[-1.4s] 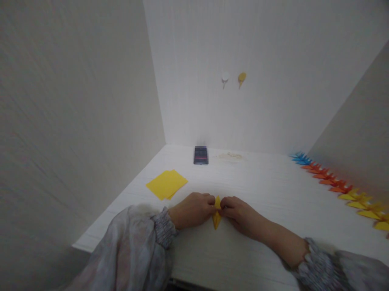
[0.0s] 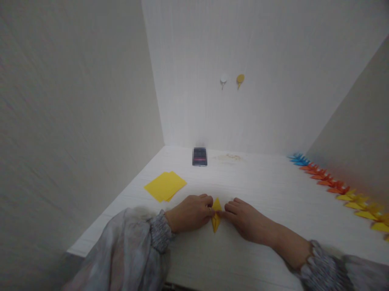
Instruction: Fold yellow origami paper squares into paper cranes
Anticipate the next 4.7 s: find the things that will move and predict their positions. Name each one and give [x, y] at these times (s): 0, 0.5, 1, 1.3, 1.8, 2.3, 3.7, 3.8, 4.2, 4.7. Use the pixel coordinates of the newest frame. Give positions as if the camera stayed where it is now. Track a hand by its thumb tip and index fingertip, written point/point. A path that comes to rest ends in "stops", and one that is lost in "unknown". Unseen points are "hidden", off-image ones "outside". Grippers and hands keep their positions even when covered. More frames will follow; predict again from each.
partly folded yellow paper crane: [216, 215] [217, 216] [221, 202] [220, 194] [222, 196] [223, 196] [223, 204] [223, 204] [222, 205] [221, 201]
left hand: [211, 216]/[213, 217] [209, 216]/[214, 217] [219, 209]/[217, 195] [223, 199]/[217, 188] [223, 198]/[216, 195] [219, 194]/[212, 184] [221, 204]/[213, 194] [220, 204]/[213, 193] [222, 203]/[213, 191] [222, 204]/[217, 192]
right hand: [229, 220]/[217, 217] [226, 221]/[218, 219] [225, 200]/[221, 202] [223, 194]/[222, 194] [227, 194]/[227, 196] [233, 199]/[228, 201] [230, 204]/[222, 208] [230, 203]/[223, 207] [228, 204]/[221, 206] [223, 198]/[225, 197]

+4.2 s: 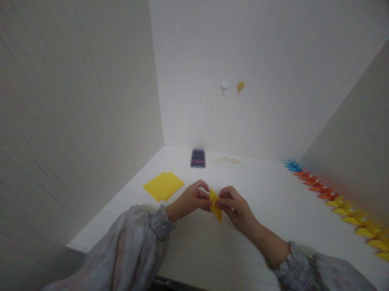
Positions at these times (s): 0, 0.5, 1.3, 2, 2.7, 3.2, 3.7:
left hand: [215, 203]/[208, 191] [215, 203]/[212, 192] [212, 198]/[215, 197] [213, 201]/[216, 197] [212, 201]/[215, 198] [213, 202]/[216, 201] [216, 200]/[218, 204]
right hand: [221, 204]/[214, 205] [217, 198]/[219, 197] [218, 204]/[215, 198] [220, 211]/[220, 206] [218, 210]/[216, 211] [219, 214]/[217, 215] [221, 210]/[216, 211]

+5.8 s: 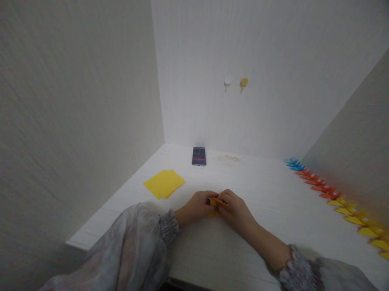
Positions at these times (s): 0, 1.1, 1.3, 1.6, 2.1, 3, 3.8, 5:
left hand: [216, 210]/[224, 203] [215, 207]/[220, 201] [218, 208]/[221, 204] [224, 203]/[225, 202] [221, 201]/[224, 197] [218, 198]/[220, 196] [220, 201]/[223, 200] [221, 205]/[217, 202]
right hand: [221, 203]/[216, 203] [223, 200]/[216, 197] [224, 202]/[216, 201] [225, 201]/[218, 203] [222, 200]/[217, 195] [228, 197]/[221, 195] [230, 196]/[222, 196] [223, 202]/[221, 204]

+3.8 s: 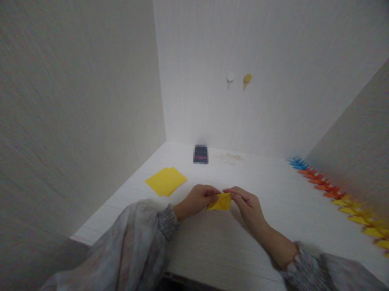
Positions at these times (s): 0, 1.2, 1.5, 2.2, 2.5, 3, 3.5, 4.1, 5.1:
left hand: [221, 199]/[224, 197] [222, 203]/[218, 199] stops
right hand: [231, 193]/[223, 193] [223, 200]/[222, 202] [224, 197]/[224, 201] [225, 195]/[222, 199] [226, 196]/[221, 199] [228, 194]/[222, 195] [232, 191]/[226, 193] [226, 193]/[225, 199] [222, 196]/[222, 200]

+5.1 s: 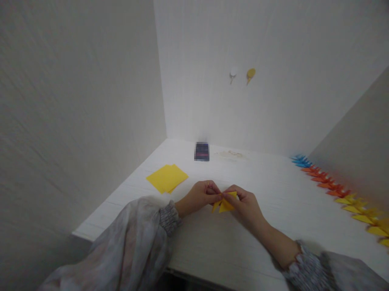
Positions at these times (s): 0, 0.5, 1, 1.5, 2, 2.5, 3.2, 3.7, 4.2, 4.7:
partly folded yellow paper crane: [225, 202] [225, 202] [225, 199] [226, 200] [227, 199] [225, 204] [219, 192] [219, 193] [216, 188] [214, 188]
left hand: [224, 198]/[219, 195] [223, 193]/[221, 188] [222, 191]/[224, 180] [224, 194]/[223, 184] [224, 195]/[224, 182] [227, 200]/[223, 191] [222, 190]/[218, 187] [222, 189]/[221, 193] [216, 180]/[217, 184] [213, 175]/[217, 183]
right hand: [223, 193]/[223, 197] [225, 191]/[223, 193] [226, 189]/[226, 190] [226, 189]/[226, 191] [232, 187]/[235, 181] [228, 189]/[228, 183] [225, 191]/[223, 190] [224, 190]/[222, 193] [217, 200]/[216, 181] [216, 202]/[215, 183]

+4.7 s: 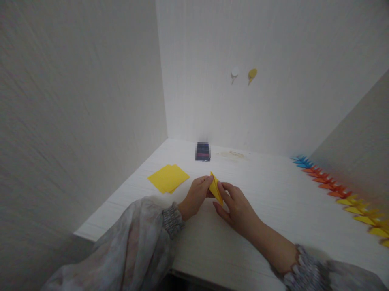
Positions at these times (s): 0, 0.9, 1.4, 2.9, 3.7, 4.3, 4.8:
partly folded yellow paper crane: [215, 189] [221, 204] [221, 204] [222, 209] [220, 204] stops
left hand: [215, 176]/[218, 184] [229, 196]/[227, 202] [230, 204]/[227, 203] [227, 214]/[226, 214] [223, 204]/[224, 204] stops
right hand: [217, 203]/[216, 184] [225, 191]/[221, 191] [224, 191]/[222, 193] [228, 196]/[229, 199] [226, 193]/[225, 195] [226, 192]/[225, 196] [229, 188]/[224, 192]

